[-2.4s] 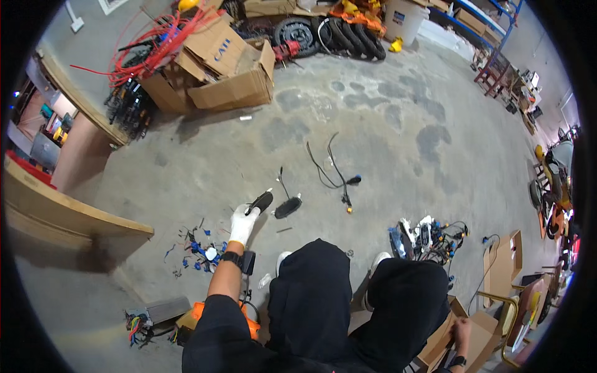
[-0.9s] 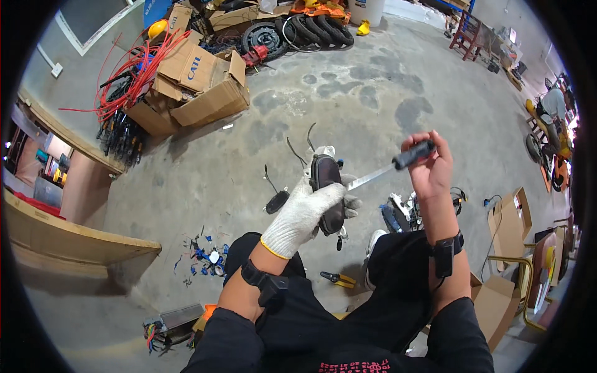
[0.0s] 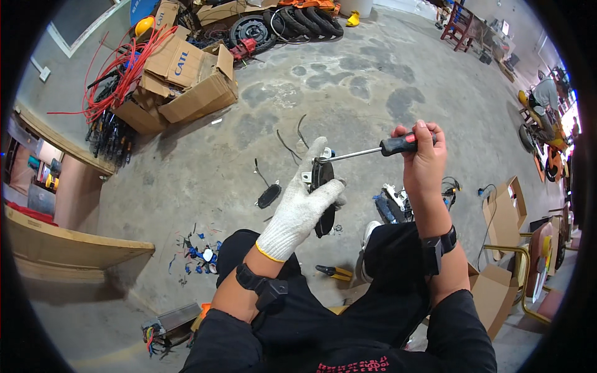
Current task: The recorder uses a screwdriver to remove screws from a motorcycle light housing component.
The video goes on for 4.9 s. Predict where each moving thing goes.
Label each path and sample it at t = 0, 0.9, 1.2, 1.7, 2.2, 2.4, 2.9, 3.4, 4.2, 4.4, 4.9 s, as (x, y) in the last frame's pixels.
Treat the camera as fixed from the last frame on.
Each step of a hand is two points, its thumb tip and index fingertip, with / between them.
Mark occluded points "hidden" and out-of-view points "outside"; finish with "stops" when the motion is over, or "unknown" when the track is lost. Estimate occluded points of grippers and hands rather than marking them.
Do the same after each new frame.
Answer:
black oval motorcycle light housing: (323, 196) (300, 182) (293, 189) (296, 196) (300, 198) (302, 198) stops
screwdriver with black and red handle: (388, 147) (368, 162) (367, 161) (365, 162) (370, 161) (368, 159) (365, 163) (363, 162) (367, 162) (377, 161) (370, 159)
left hand: (338, 185)/(321, 145) (304, 189)/(296, 140) (302, 200)/(292, 148) (312, 178)/(298, 150) (319, 182)/(306, 151) (319, 182)/(309, 154) (312, 178)/(303, 153) (314, 178)/(305, 154) (314, 179)/(305, 154) (323, 182)/(314, 156) (318, 182)/(310, 157)
right hand: (422, 122)/(424, 124) (401, 133)/(394, 165) (401, 144)/(400, 149) (399, 148)/(393, 155) (408, 145)/(397, 142) (407, 141)/(394, 140) (392, 151)/(385, 156) (395, 144)/(386, 144) (397, 147)/(391, 140) (418, 148)/(417, 127) (400, 142)/(390, 143)

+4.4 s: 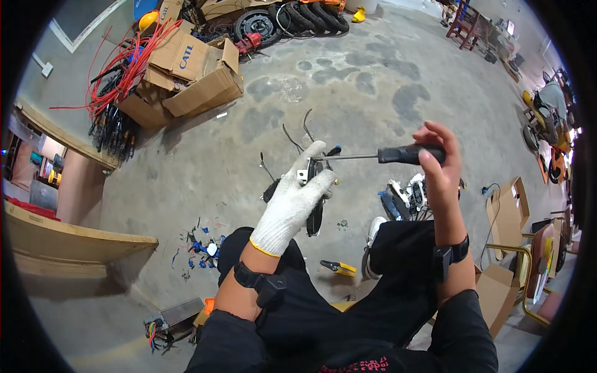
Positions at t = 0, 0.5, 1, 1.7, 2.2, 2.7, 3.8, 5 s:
screwdriver with black and red handle: (385, 156) (378, 154) (374, 157) (381, 158) (374, 158) (371, 157) (380, 157) (388, 150)
left hand: (331, 176)/(321, 151) (326, 177)/(317, 152) (322, 175)/(313, 150) (327, 175)/(318, 149) (321, 176)/(312, 148) (318, 174)/(306, 149) (321, 175)/(310, 149) (327, 175)/(320, 152)
right hand: (427, 143)/(426, 123) (408, 137)/(398, 138) (408, 138)/(396, 144) (428, 149)/(423, 128) (405, 143)/(397, 137) (402, 145)/(397, 133) (414, 152)/(416, 127) (418, 136)/(412, 132)

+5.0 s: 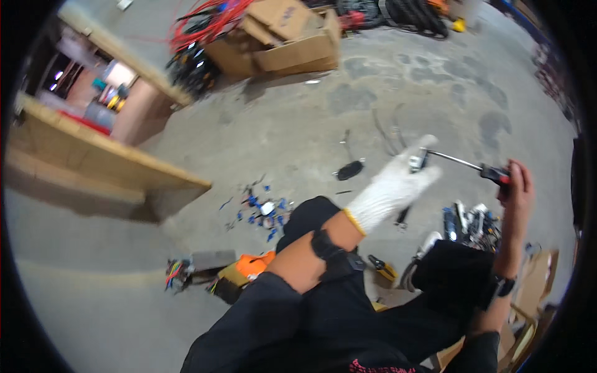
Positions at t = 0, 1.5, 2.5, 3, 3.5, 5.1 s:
right hand: (514, 169)/(509, 163) (523, 172)/(521, 153) (521, 174)/(521, 162) (515, 168)/(506, 159) (508, 170)/(501, 164) (517, 177)/(516, 160)

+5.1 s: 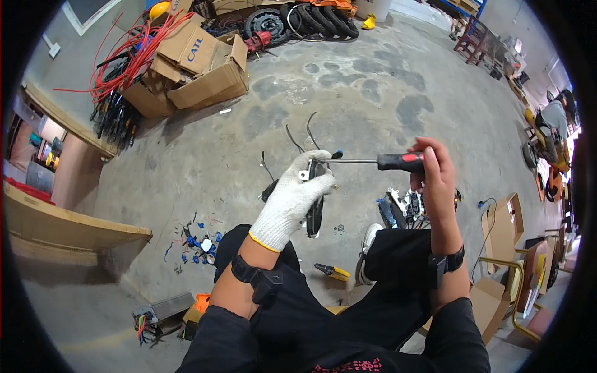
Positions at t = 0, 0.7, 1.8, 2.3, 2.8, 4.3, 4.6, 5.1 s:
left hand: (335, 180)/(331, 161) (331, 176)/(328, 156) (332, 176)/(327, 157) (329, 174)/(326, 155) (331, 176)/(327, 158) (338, 174)/(331, 155) (336, 173)/(333, 160) (325, 168)/(325, 162)
right hand: (425, 154)/(421, 138) (422, 155)/(417, 140) (421, 160)/(419, 141) (413, 153)/(407, 142) (417, 151)/(414, 136) (431, 151)/(427, 139) (428, 152)/(428, 142) (425, 161)/(430, 154)

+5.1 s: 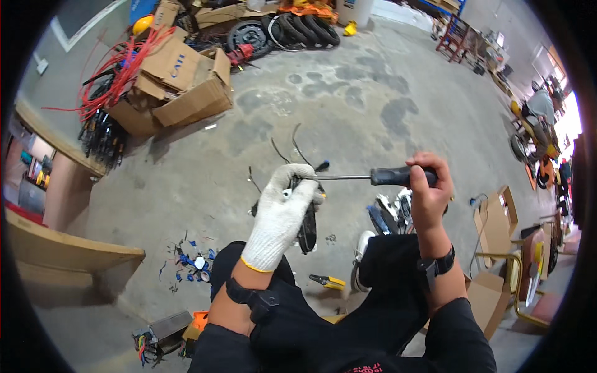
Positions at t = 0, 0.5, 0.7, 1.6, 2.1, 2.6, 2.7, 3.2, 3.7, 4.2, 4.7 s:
black oval motorcycle light housing: (304, 216) (313, 223) (322, 222) (302, 203) (296, 204) (297, 203) (303, 204) (282, 211) (305, 215) stops
screwdriver with black and red handle: (378, 176) (389, 195) (372, 198) (348, 221) (329, 274) (331, 261) (338, 246) (360, 147) (363, 170) (373, 171) (369, 173)
left hand: (312, 182)/(312, 176) (329, 194)/(329, 185) (339, 199)/(336, 178) (309, 169)/(302, 156) (299, 170)/(292, 161) (298, 168)/(296, 160) (293, 165)/(296, 160) (265, 159)/(295, 161) (286, 163)/(317, 169) (295, 158)/(321, 169) (293, 160)/(319, 171)
right hand: (413, 169)/(418, 161) (392, 165)/(390, 162) (348, 190)/(349, 182) (334, 192)/(335, 201) (335, 247)/(333, 250) (335, 239)/(334, 245) (332, 231)/(332, 236) (379, 137)/(375, 143) (397, 135)/(394, 140) (409, 140)/(407, 141) (406, 141)/(404, 144)

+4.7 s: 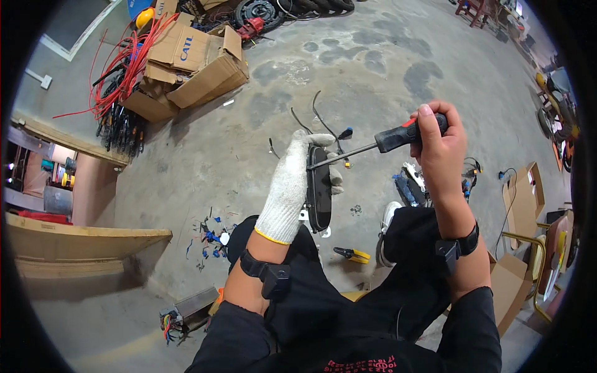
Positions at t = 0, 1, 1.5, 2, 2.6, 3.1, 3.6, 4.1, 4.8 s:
black oval motorcycle light housing: (318, 188) (304, 186) (302, 186) (305, 186) (303, 189) (311, 187) (305, 190) (310, 188) (303, 187)
screwdriver with black and red handle: (382, 142) (372, 149) (371, 148) (372, 145) (375, 150) (384, 145) (372, 148) (386, 145) (375, 150)
left hand: (298, 132)/(330, 141) (268, 131)/(307, 133) (267, 127)/(305, 133) (267, 128)/(308, 135) (266, 131)/(309, 136) (276, 128)/(316, 138) (268, 131)/(310, 138) (279, 130)/(319, 142) (269, 131)/(309, 140)
right hand: (423, 104)/(421, 108) (417, 116)/(411, 123) (411, 135)/(403, 122) (413, 120)/(399, 109) (420, 122)/(408, 112) (432, 109)/(413, 101) (409, 114)/(401, 116) (426, 117)/(415, 105) (413, 128)/(402, 109)

